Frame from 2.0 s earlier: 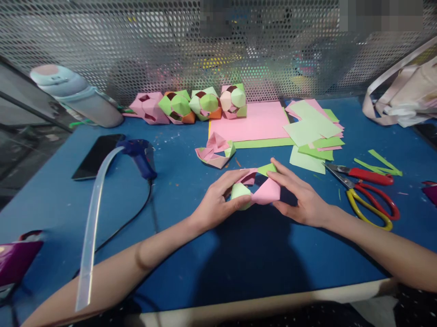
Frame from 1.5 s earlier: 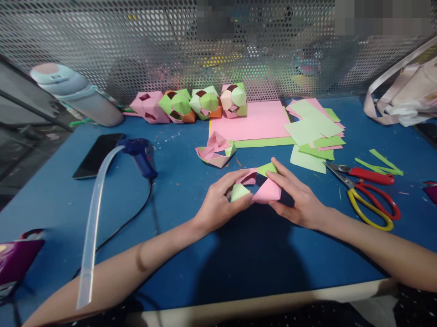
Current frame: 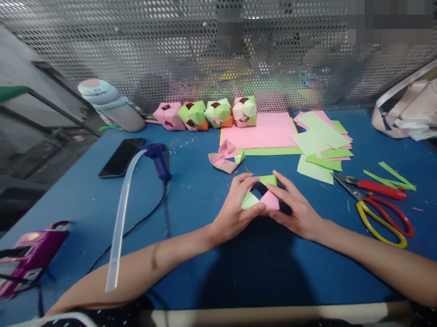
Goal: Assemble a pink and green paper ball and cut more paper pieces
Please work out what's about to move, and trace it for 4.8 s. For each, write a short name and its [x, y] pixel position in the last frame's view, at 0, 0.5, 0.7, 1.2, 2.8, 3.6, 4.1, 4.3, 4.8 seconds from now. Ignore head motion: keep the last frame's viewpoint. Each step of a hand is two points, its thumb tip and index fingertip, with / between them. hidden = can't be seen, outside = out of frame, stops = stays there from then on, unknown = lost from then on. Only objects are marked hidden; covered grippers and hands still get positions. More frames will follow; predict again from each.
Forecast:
pink and pale green paper ball section: [261, 195] [256, 193] [257, 194] [256, 195] [278, 161] [294, 168] [296, 172] [295, 172] [300, 169]
pink, peach and green folded paper section: [226, 158] [226, 158] [226, 158] [226, 158] [229, 155] [258, 183] [256, 181] stops
left hand: [266, 206]/[262, 179] [261, 195]/[259, 177] [260, 193]/[259, 177] [262, 207]/[256, 171] [234, 170]/[213, 140] [258, 205]/[273, 195] [252, 199]/[261, 168] [253, 197]/[259, 162] [257, 195]/[250, 157]
right hand: [272, 214]/[269, 184] [262, 201]/[258, 173] [261, 201]/[258, 174] [265, 197]/[262, 176] [295, 156]/[282, 158] [312, 164]/[300, 158] [316, 170]/[302, 163] [316, 172]/[303, 162] [320, 166]/[304, 161]

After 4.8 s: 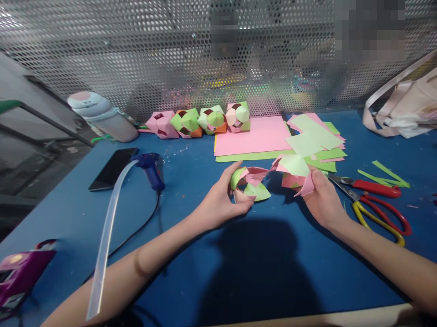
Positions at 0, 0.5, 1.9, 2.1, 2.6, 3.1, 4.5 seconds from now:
pink and pale green paper ball section: [294, 173] [283, 182] [283, 201] [277, 204] [276, 210] [279, 208] [289, 198]
pink, peach and green folded paper section: [249, 184] [256, 200] [253, 203] [253, 203] [253, 203] [256, 204] [251, 197]
left hand: [251, 202]/[243, 163] [261, 215]/[250, 175] [256, 220]/[258, 178] [256, 220]/[256, 179] [261, 215]/[253, 178] [263, 225]/[253, 174] [259, 212]/[248, 171]
right hand: [312, 169]/[297, 164] [302, 183]/[295, 166] [301, 230]/[294, 179] [292, 227]/[286, 181] [282, 253]/[280, 179] [280, 241]/[284, 179] [294, 185]/[284, 173]

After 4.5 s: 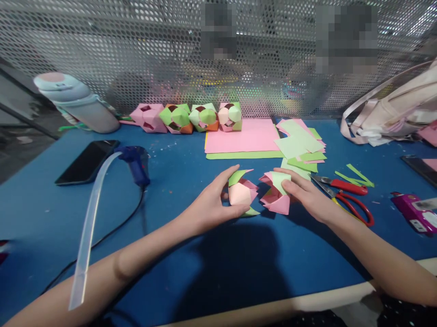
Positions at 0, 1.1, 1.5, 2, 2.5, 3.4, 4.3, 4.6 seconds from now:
pink and pale green paper ball section: [277, 193] [277, 189] [274, 195] [271, 194] [268, 195] [273, 197] [273, 203] [272, 201]
pink, peach and green folded paper section: [242, 193] [243, 191] [246, 197] [244, 196] [242, 194] [243, 196] [245, 203] [246, 201]
left hand: [249, 206]/[240, 168] [248, 209]/[244, 168] [248, 216]/[251, 175] [250, 212]/[246, 173] [247, 208]/[244, 171] [246, 213]/[249, 172] [246, 221]/[254, 178] [248, 221]/[254, 177]
right hand: [281, 180]/[273, 170] [280, 192]/[279, 166] [277, 186]/[273, 173] [273, 207]/[273, 167] [270, 217]/[268, 170] [279, 219]/[274, 176] [279, 224]/[269, 182] [277, 224]/[269, 180]

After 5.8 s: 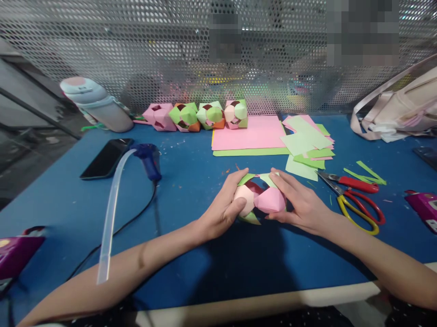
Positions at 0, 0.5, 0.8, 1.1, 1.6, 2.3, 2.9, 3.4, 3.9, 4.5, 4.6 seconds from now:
pink, peach and green folded paper section: [247, 198] [247, 198] [248, 197] [248, 197] [251, 201] [251, 204] [249, 203] [251, 204] [253, 206] [246, 200] [246, 200]
left hand: [245, 200]/[249, 170] [244, 197]/[249, 170] [247, 196]/[246, 169] [249, 197]/[248, 170] [249, 191]/[252, 174] [250, 192]/[252, 177] [241, 181]/[253, 175] [245, 184]/[254, 178] [249, 188]/[256, 179] [250, 206]/[252, 173] [252, 208]/[253, 174]
right hand: [271, 220]/[270, 175] [271, 215]/[270, 173] [271, 205]/[268, 171] [268, 205]/[265, 174] [273, 209]/[263, 187] [268, 213]/[260, 198] [276, 210]/[268, 189] [271, 212]/[268, 185] [267, 213]/[264, 186] [277, 217]/[276, 175] [276, 217]/[273, 178]

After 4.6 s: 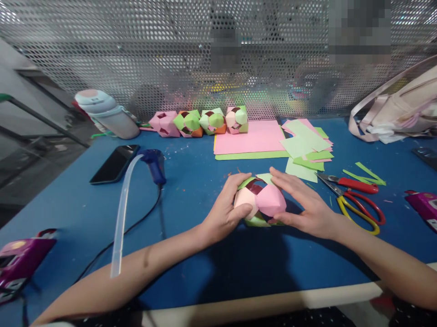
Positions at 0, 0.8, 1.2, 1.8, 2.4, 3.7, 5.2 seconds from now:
pink and pale green paper ball section: [270, 198] [272, 206] stops
left hand: [252, 208]/[253, 176] [257, 242]/[250, 187] [257, 244]/[250, 187] [254, 242]/[250, 184] [256, 244]/[251, 185] [256, 242]/[251, 186] [256, 237]/[254, 188]
right hand: [275, 217]/[272, 179] [279, 226]/[275, 206] [279, 228]/[276, 208] [282, 228]/[277, 205] [284, 224]/[273, 205] [282, 223]/[275, 201] [280, 223]/[276, 202]

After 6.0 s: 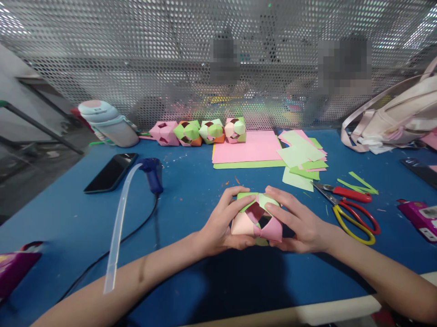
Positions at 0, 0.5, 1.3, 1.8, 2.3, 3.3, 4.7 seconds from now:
pink and pale green paper ball section: [270, 218] [262, 208] [252, 183] [250, 186] [248, 185] [247, 183] [239, 183]
pink, peach and green folded paper section: [244, 218] [241, 216] [236, 188] [233, 187] [231, 187] [234, 182] [228, 188]
left hand: [253, 250]/[257, 197] [235, 185]/[248, 186] [231, 172]/[237, 169] [224, 167]/[240, 180] [225, 170]/[240, 183] [236, 193]/[231, 168] [218, 196]/[219, 196]
right hand: [275, 242]/[267, 208] [265, 216]/[258, 186] [255, 175]/[248, 172] [253, 198]/[248, 168] [250, 196]/[248, 173] [255, 193]/[248, 171] [267, 168]/[258, 162]

